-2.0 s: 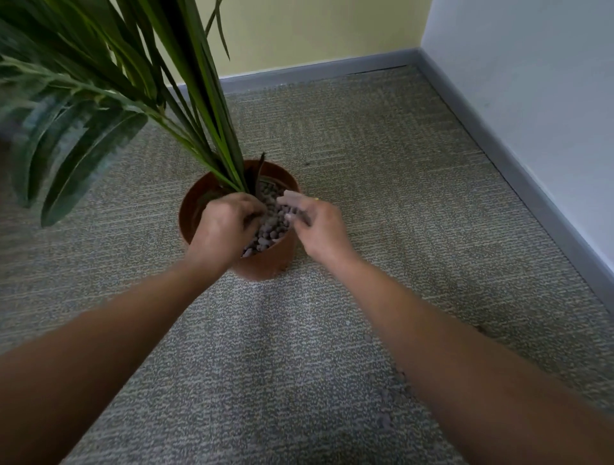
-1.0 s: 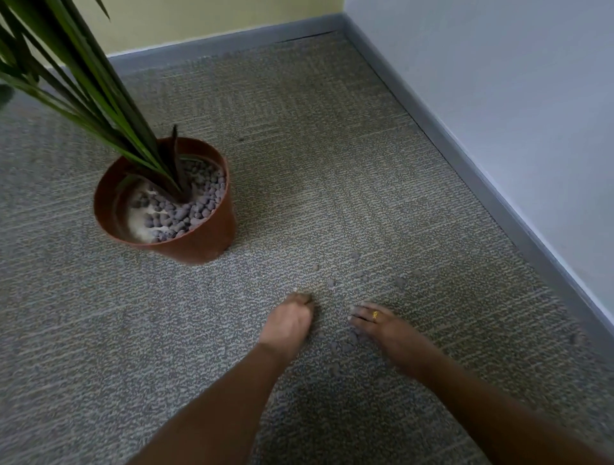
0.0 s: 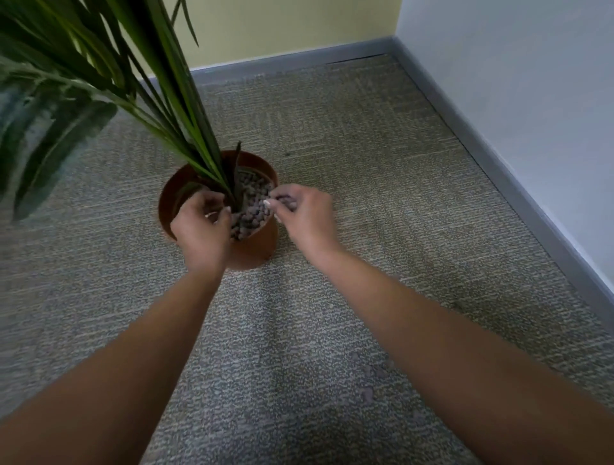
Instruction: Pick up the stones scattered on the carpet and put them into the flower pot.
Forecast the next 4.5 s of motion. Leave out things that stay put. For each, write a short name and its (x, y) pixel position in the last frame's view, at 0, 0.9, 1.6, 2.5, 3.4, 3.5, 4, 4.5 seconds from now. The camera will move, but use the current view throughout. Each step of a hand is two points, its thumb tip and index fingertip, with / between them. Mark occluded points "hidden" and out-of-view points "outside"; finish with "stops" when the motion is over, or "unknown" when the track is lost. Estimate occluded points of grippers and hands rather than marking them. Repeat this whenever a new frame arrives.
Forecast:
handful of grey stones: hidden (395, 356) (389, 365) (253, 210) hidden hidden hidden hidden
left hand: (223, 208)/(222, 198) (361, 350)/(362, 331) (372, 371)/(375, 363) (224, 219)/(220, 216) (353, 305)/(344, 265) (365, 307)/(355, 268) (363, 318)/(371, 316) (328, 230)/(333, 223)
right hand: (268, 198)/(272, 192) (390, 326)/(384, 317) (402, 373)/(389, 358) (253, 214)/(248, 201) (424, 305)/(441, 283) (424, 308)/(442, 285) (428, 322)/(418, 299) (355, 265)/(351, 258)

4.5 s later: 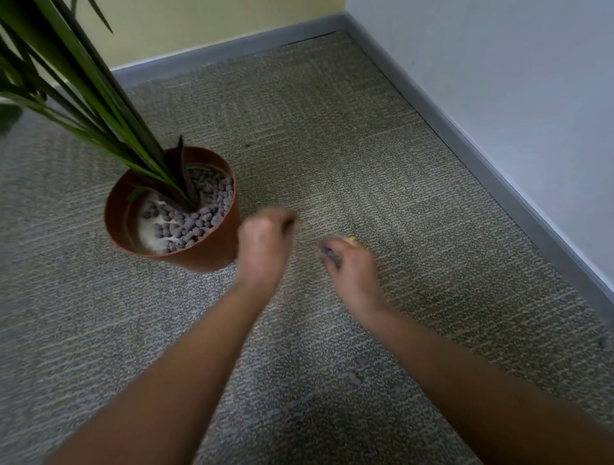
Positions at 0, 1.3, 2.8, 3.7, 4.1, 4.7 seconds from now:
handful of grey stones: hidden hidden (437, 307) (220, 217) hidden hidden
left hand: (289, 220)/(295, 212) (381, 300)/(374, 252) (374, 301)/(376, 298) (189, 228)/(190, 218) (318, 318)/(322, 309) (359, 372)/(374, 337)
right hand: (322, 252)/(318, 245) (412, 305)/(411, 283) (439, 295)/(431, 286) (215, 224)/(209, 202) (331, 282)/(323, 271) (390, 389)/(381, 370)

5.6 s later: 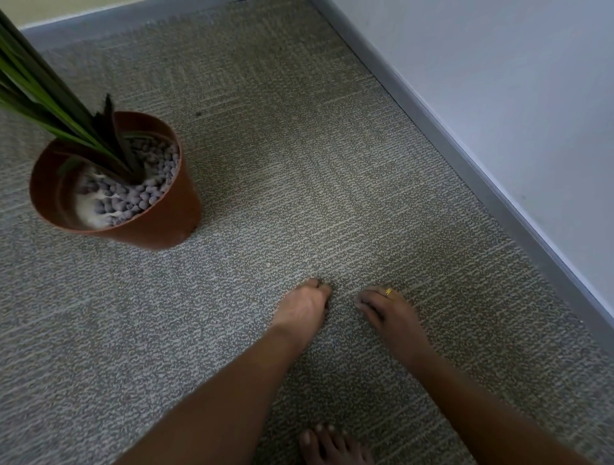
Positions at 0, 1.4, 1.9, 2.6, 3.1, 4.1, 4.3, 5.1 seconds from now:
handful of grey stones: (370, 308) (153, 195) hidden hidden hidden hidden hidden hidden
handful of grey stones: hidden hidden hidden hidden hidden (259, 201) (185, 152) (134, 197)
handful of grey stones: hidden hidden hidden hidden hidden (177, 201) (94, 201) (105, 202)
left hand: (324, 300)/(328, 289) (111, 203)/(112, 196) (299, 270)/(305, 264) (354, 373)/(365, 323) (357, 311)/(369, 300) (182, 198)/(187, 190) (103, 194)/(107, 183) (107, 214)/(108, 209)
right hand: (359, 304)/(354, 298) (160, 198)/(143, 180) (358, 250)/(350, 245) (372, 361)/(369, 329) (397, 362)/(375, 343) (249, 205)/(246, 201) (172, 159)/(172, 151) (139, 191)/(138, 181)

